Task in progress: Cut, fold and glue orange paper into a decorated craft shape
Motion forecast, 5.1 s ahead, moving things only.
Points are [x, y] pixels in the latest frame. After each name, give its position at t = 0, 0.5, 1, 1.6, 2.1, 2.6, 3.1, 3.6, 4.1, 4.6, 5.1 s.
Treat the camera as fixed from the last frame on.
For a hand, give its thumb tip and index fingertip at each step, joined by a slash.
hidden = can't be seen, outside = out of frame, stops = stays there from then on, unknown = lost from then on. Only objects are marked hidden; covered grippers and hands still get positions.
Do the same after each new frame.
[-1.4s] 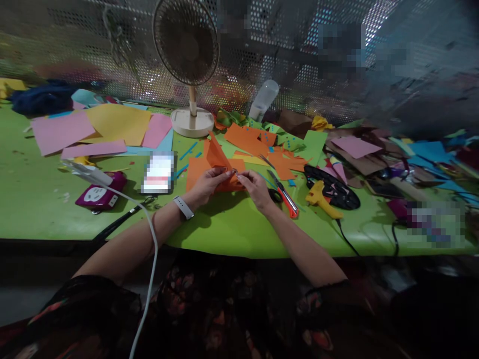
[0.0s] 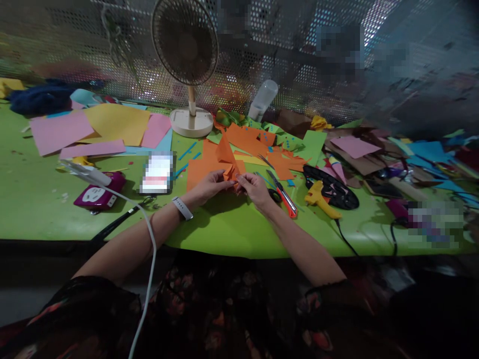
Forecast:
folded orange paper craft: [228, 163] [230, 164] [245, 168] [233, 171] [223, 169] [230, 169] stops
left hand: [237, 183]/[234, 181] [238, 184]/[237, 174] [233, 190]/[230, 191] [216, 163]/[215, 166] [227, 166]/[224, 171] [232, 177]/[226, 182] [231, 174]/[228, 178] [232, 178]/[231, 179] [232, 182]/[232, 182] [228, 171]/[231, 177] [229, 170]/[231, 176]
right hand: [234, 175]/[238, 186] [237, 173]/[238, 186] [250, 164]/[251, 170] [253, 165]/[256, 166] [237, 178]/[235, 159] [233, 194]/[225, 187] [232, 183]/[232, 186] [231, 180]/[238, 183] stops

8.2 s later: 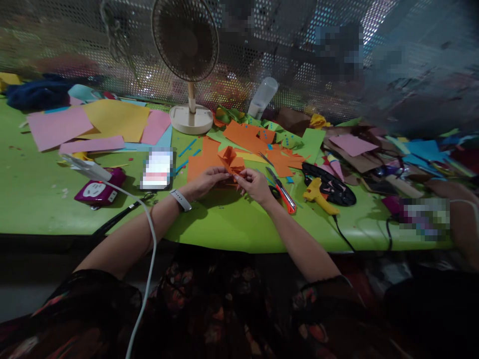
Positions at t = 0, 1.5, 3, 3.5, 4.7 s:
left hand: [231, 176]/[233, 177] [232, 174]/[233, 176] [232, 172]/[233, 169] [230, 171]/[228, 171] [220, 159]/[222, 166]
right hand: [233, 177]/[237, 180] [233, 176]/[237, 177] [244, 164]/[243, 181] [232, 172]/[234, 186] [239, 167]/[241, 176]

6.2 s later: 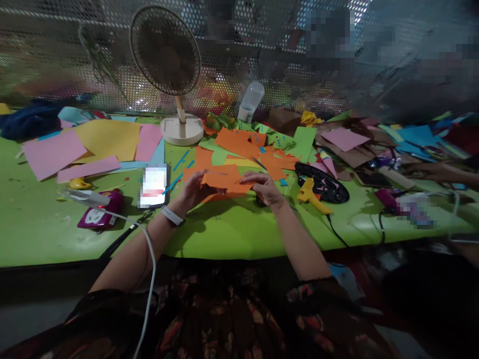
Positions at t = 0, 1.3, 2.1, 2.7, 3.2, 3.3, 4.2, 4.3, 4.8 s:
left hand: [207, 169]/[220, 176] [225, 180]/[227, 189] [228, 190]/[226, 187] [218, 175]/[229, 184] [222, 188]/[225, 187] [222, 187]/[226, 188] [219, 179]/[219, 179] [221, 180]/[221, 180] [222, 181]/[223, 186]
right hand: [250, 188]/[244, 182] [228, 192]/[219, 184] [226, 188]/[228, 192] [225, 187]/[230, 192] [226, 186]/[231, 192] [226, 187]/[231, 192] [235, 177]/[236, 182] [228, 181]/[227, 188] [227, 181]/[225, 192]

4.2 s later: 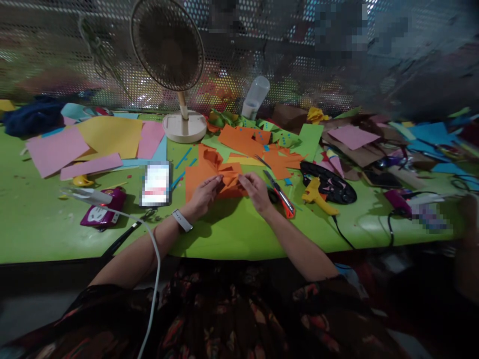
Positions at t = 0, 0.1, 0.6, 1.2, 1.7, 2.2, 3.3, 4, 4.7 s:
folded orange paper craft: [224, 175] [223, 175] [224, 175] [224, 173] [225, 172] [220, 175] [242, 173] [224, 164] [217, 172]
left hand: [221, 177]/[222, 178] [224, 179]/[224, 179] [225, 179]/[225, 185] [234, 188]/[230, 193] [221, 177]/[226, 182] [220, 174]/[221, 173] [234, 199]/[241, 193] [222, 180]/[216, 172] [227, 181]/[224, 179]
right hand: [238, 176]/[239, 181] [231, 180]/[230, 187] [230, 180]/[228, 191] [234, 178]/[240, 195] [238, 177]/[241, 195] [228, 184]/[237, 183] [260, 167]/[259, 170] [236, 191]/[233, 191] [229, 187]/[232, 187]

